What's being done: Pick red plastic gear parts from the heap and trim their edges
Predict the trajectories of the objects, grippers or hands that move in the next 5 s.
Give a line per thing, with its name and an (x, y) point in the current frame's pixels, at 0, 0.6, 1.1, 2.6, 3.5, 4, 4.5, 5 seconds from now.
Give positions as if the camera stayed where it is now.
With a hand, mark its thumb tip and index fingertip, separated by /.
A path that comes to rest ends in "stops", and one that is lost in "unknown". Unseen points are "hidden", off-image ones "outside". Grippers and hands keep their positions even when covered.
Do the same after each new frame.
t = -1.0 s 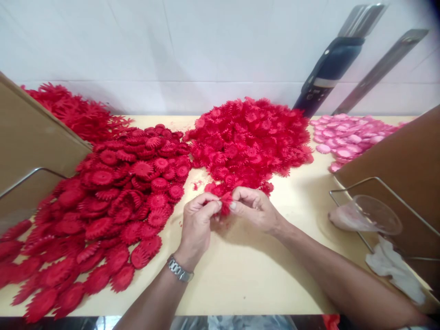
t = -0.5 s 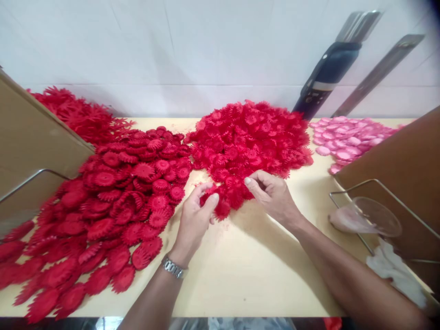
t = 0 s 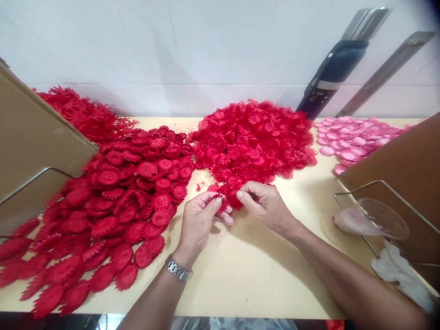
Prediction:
red gear-shaped flower stack: (221, 203) (224, 214) (229, 204) (224, 205) (223, 211) (224, 207) (231, 209) (230, 205)
left hand: (224, 198)/(225, 201) (225, 196)/(222, 218) (233, 206)/(236, 215) (228, 199)/(227, 210) (225, 198)/(222, 214) (225, 198)/(222, 211) (229, 199)/(229, 215) (235, 207)/(228, 217)
right hand: (239, 194)/(243, 203) (228, 211)/(233, 214) (236, 201)/(232, 204) (250, 186)/(242, 182) (248, 192)/(251, 202) (256, 178)/(251, 172) (237, 203)/(235, 212) (237, 205)/(233, 205)

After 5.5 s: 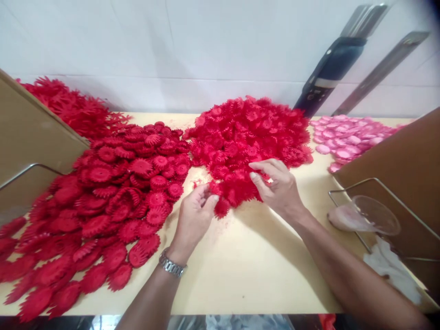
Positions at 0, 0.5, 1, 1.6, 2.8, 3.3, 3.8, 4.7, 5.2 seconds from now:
red gear-shaped flower stack: hidden hidden hidden hidden (372, 206) (356, 204) (377, 201) (209, 212) hidden
left hand: (219, 196)/(217, 193) (196, 187)/(198, 181) (206, 195)/(215, 194) (188, 226)/(210, 219) unknown
right hand: (256, 174)/(250, 170) (219, 211)/(210, 202) (216, 188)/(210, 176) (156, 198)/(152, 195) (385, 206)/(387, 216) (362, 206)/(361, 215) (389, 203)/(384, 209) (234, 196)/(229, 197) (216, 186)/(204, 187)

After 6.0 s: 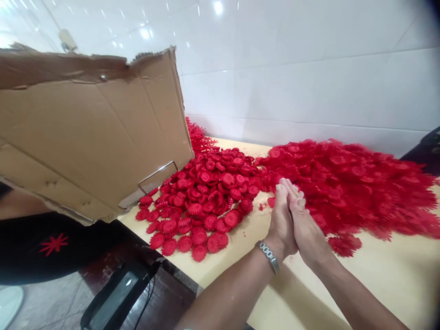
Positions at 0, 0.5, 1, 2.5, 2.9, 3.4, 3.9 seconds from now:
right hand: (294, 199)/(283, 180) (269, 183)/(266, 168) (263, 184)/(258, 170) (266, 178)/(268, 165) (264, 183)/(264, 168) (278, 171)/(278, 158) (302, 160)/(289, 149)

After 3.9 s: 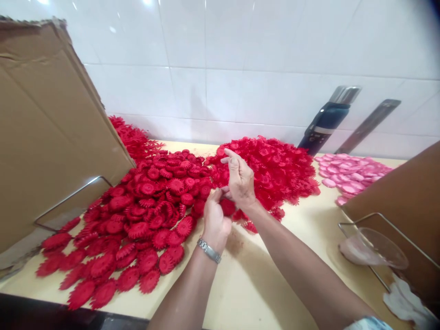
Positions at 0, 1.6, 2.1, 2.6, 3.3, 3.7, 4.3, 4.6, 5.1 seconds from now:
red gear-shaped flower stack: (228, 207) hidden hidden hidden hidden hidden (235, 209) (232, 204) (252, 197)
left hand: (223, 187)/(225, 188) (199, 187)/(207, 175) (201, 189)/(208, 176) (204, 189)/(209, 176) (197, 187)/(205, 172) unknown
right hand: (234, 159)/(225, 150) (216, 195)/(211, 175) (216, 199)/(211, 178) (215, 197)/(213, 175) (207, 200)/(205, 175) (210, 196)/(210, 172) (236, 165)/(225, 160) (234, 209)/(228, 201) (258, 197)/(254, 190)

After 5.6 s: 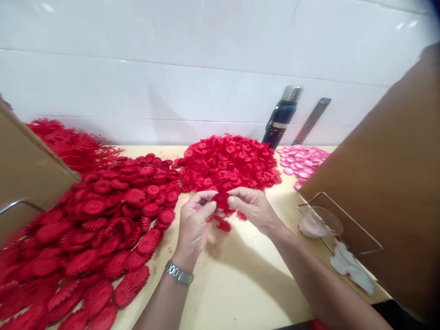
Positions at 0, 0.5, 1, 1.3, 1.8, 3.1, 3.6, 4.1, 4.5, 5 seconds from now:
red gear-shaped flower stack: (221, 199) (334, 210) (318, 214) (330, 212) (227, 217) hidden hidden (204, 208) (175, 219) (196, 226)
left hand: (218, 201)/(216, 195) (229, 202)/(229, 199) (233, 204)/(233, 203) (238, 205)/(239, 203) (221, 200)/(233, 199) (175, 200)/(199, 182) (186, 197)/(208, 184) (202, 199)/(202, 196) (176, 205)/(173, 205) (199, 228)/(201, 214)
right hand: (226, 200)/(223, 201) (339, 211)/(340, 217) (323, 214)/(326, 223) (334, 208)/(334, 215) (231, 208)/(229, 210) (193, 187)/(194, 169) (206, 192)/(207, 171) (215, 182)/(205, 161) (214, 221)/(204, 207) (219, 207)/(213, 202)

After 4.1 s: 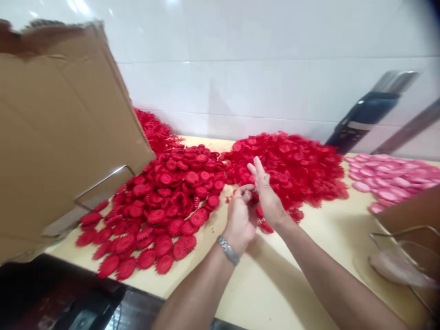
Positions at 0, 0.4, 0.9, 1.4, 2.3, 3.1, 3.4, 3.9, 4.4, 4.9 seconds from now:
red gear-shaped flower stack: (253, 199) (226, 202) (243, 213) (252, 212) (261, 224) (257, 224) (261, 224) (260, 224) (256, 225) (260, 221)
left hand: (252, 190)/(253, 187) (229, 190)/(226, 189) (245, 216)/(249, 204) (259, 210)/(255, 207) (267, 215)/(259, 225) (263, 208)/(253, 225) (267, 211)/(257, 227) (270, 220)/(268, 220) (261, 207)/(256, 224) (265, 210)/(266, 223)
right hand: (270, 176)/(262, 154) (257, 215)/(248, 199) (268, 202)/(261, 196) (268, 209)/(261, 204) (274, 205)/(271, 210) (267, 214)/(264, 213) (272, 205)/(275, 213) (302, 190)/(295, 174) (261, 218)/(262, 222) (300, 188)/(294, 182)

